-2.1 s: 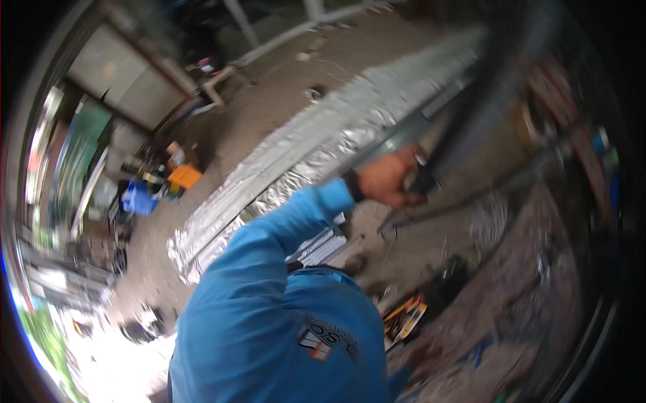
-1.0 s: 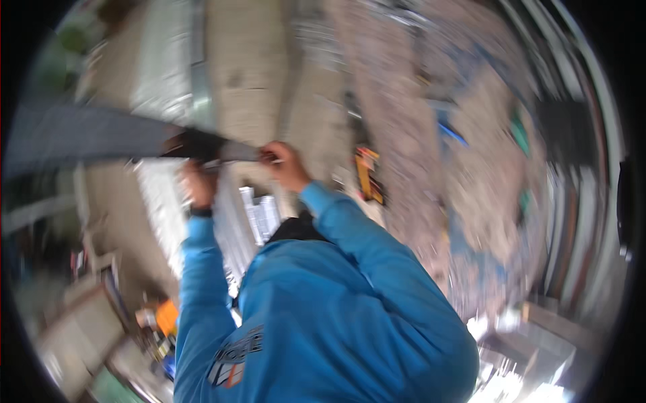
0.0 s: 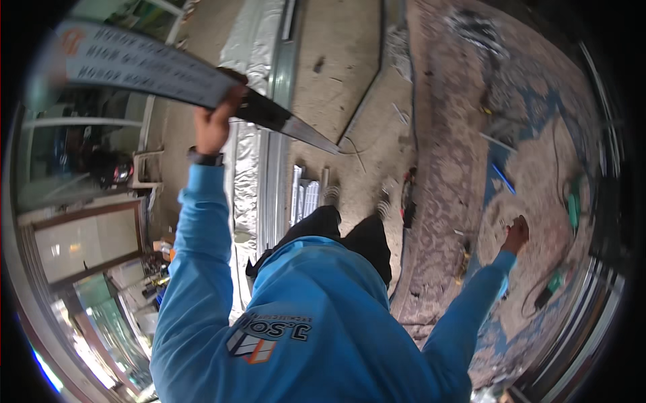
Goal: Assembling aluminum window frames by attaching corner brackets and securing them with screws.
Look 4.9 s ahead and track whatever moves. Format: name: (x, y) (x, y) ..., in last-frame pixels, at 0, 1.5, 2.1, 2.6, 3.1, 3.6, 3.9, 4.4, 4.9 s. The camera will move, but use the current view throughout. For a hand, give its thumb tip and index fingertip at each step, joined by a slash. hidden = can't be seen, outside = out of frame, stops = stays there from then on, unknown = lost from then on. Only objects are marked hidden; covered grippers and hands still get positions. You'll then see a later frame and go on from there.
black aluminum window frame with printed film: (247, 104) (329, 111) (275, 88) (272, 95) (272, 99) (272, 102) (269, 103) stops
small silver latch piece: hidden (316, 137) (281, 127) (282, 129) stops
left hand: (229, 101)/(232, 90) (296, 142)/(287, 122) (286, 132)/(279, 123) (287, 135)/(280, 124) (288, 136)/(280, 129) (289, 136)/(281, 129) (286, 135)/(280, 124) stops
right hand: (518, 217)/(518, 209) (320, 138)/(322, 128) (291, 125)/(294, 121) stops

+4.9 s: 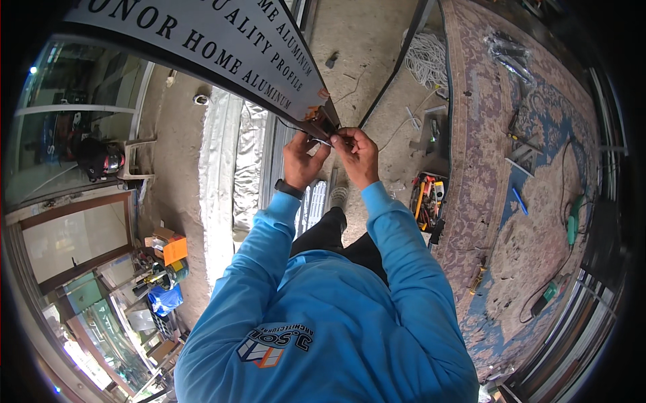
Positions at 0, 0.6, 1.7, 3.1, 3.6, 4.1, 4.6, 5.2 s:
black aluminum window frame with printed film: (308, 107) (303, 107) (291, 108) (316, 119) (301, 100) (287, 83) (298, 80) (288, 82)
yellow and black screwdriver: (476, 279) (476, 279) (476, 279) (476, 279) (484, 272) (410, 212) (398, 200) (395, 185)
small silver latch piece: (320, 141) (317, 140) (306, 144) hidden hidden hidden hidden hidden
left hand: (328, 145)/(321, 130) (325, 143)/(319, 131) (319, 153)/(308, 124) (332, 139)/(327, 111) (318, 122)/(300, 98) (312, 112)/(291, 86) (316, 117)/(300, 85) (309, 109)/(295, 88)
right hand: (334, 139)/(338, 135) (332, 141)/(333, 136) (343, 149)/(347, 129) (432, 222)/(452, 220) (478, 273)/(485, 269) (420, 214)/(427, 194) (410, 200)/(415, 180) (425, 180)/(407, 161)

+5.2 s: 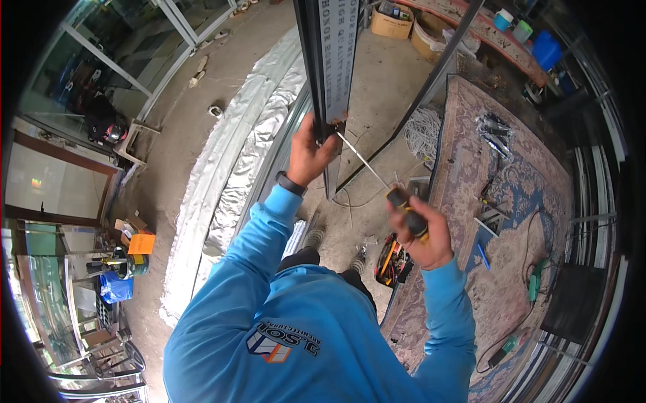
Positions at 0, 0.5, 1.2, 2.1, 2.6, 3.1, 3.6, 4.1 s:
black aluminum window frame with printed film: (329, 111) (328, 112) (326, 116) (327, 128) (318, 121) (320, 124) (322, 127) (334, 134)
yellow and black screwdriver: (392, 191) (386, 193) (390, 187) (385, 195) (369, 201) (366, 200) (388, 191) (354, 159)
left hand: (337, 135)/(332, 117) (333, 136)/(330, 114) (334, 137)/(329, 118) (335, 165)/(328, 147) (327, 160)/(320, 143) (330, 161)/(324, 144) (329, 164)/(312, 143) (336, 172)/(332, 155)
right hand: (410, 197)/(398, 186) (389, 216)/(391, 195) (394, 216)/(398, 192) (387, 213)/(396, 202) (370, 216)/(378, 210) (366, 215)/(374, 209) (373, 199)/(372, 201) (341, 169)/(347, 166)

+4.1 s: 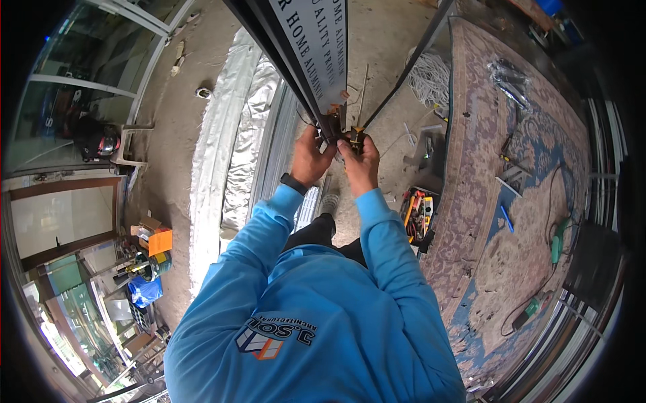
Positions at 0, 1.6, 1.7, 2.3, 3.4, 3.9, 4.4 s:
black aluminum window frame with printed film: (328, 103) (387, 114) (391, 114) (396, 115) (392, 109) (331, 94) (312, 93)
yellow and black screwdriver: (356, 131) (364, 152) (364, 152) (370, 154) (369, 147) (352, 127) (373, 180)
small silver latch piece: (321, 139) (357, 139) (357, 139) (364, 142) (355, 138) (320, 140) (315, 139)
left hand: (337, 146)/(330, 127) (326, 138)/(340, 126) (328, 138)/(342, 127) (327, 140)/(339, 126) (339, 152)/(334, 129) (334, 144)/(324, 124) (327, 139)/(316, 125)
right hand: (343, 141)/(349, 136) (352, 144)/(363, 135) (352, 144)/(363, 135) (358, 147)/(369, 138) (356, 144)/(363, 132) (340, 136)/(344, 129) (378, 188)/(379, 181)

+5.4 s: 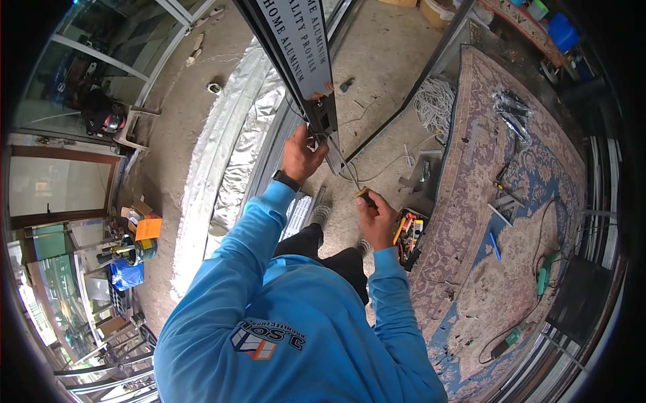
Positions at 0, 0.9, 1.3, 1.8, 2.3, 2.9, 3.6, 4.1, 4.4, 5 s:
yellow and black screwdriver: (360, 191) (373, 183) (370, 188) (368, 188) (367, 186) (372, 183) stops
right hand: (362, 200)/(370, 194) (374, 188)/(379, 185) (378, 180)/(372, 191) (371, 184)/(368, 198) (372, 181)/(370, 193) (376, 183)/(381, 186) (372, 189)/(376, 188) (376, 192)/(384, 180) stops

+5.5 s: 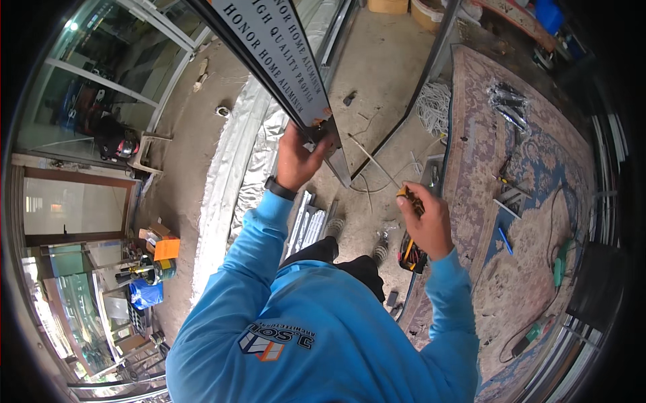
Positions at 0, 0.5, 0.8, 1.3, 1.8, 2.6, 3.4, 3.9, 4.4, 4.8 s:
black aluminum window frame with printed film: (313, 118) (314, 114) (313, 114) (317, 107) (319, 103) (314, 104) (307, 106) (315, 105) (321, 101) (400, 130)
yellow and black screwdriver: (400, 189) (389, 189) (389, 188) (397, 183) (385, 189) (384, 181) (381, 176) (384, 179) (420, 197) (462, 304)
left hand: (328, 141)/(312, 117) (325, 139)/(320, 122) (325, 135)/(319, 119) (330, 138)/(325, 119) (328, 135)/(323, 117) (325, 131)/(319, 116) (321, 129)/(312, 114) (325, 131)/(318, 115) (331, 132)/(320, 102) (396, 161)/(390, 134)
right hand: (401, 202)/(406, 190) (391, 200)/(397, 181) (398, 200)/(401, 181) (394, 194)/(406, 184) (397, 191)/(383, 197) (393, 185)/(381, 180) (387, 193)/(388, 172) (389, 189)/(387, 172) (431, 209)/(432, 190) (460, 299)/(470, 297)

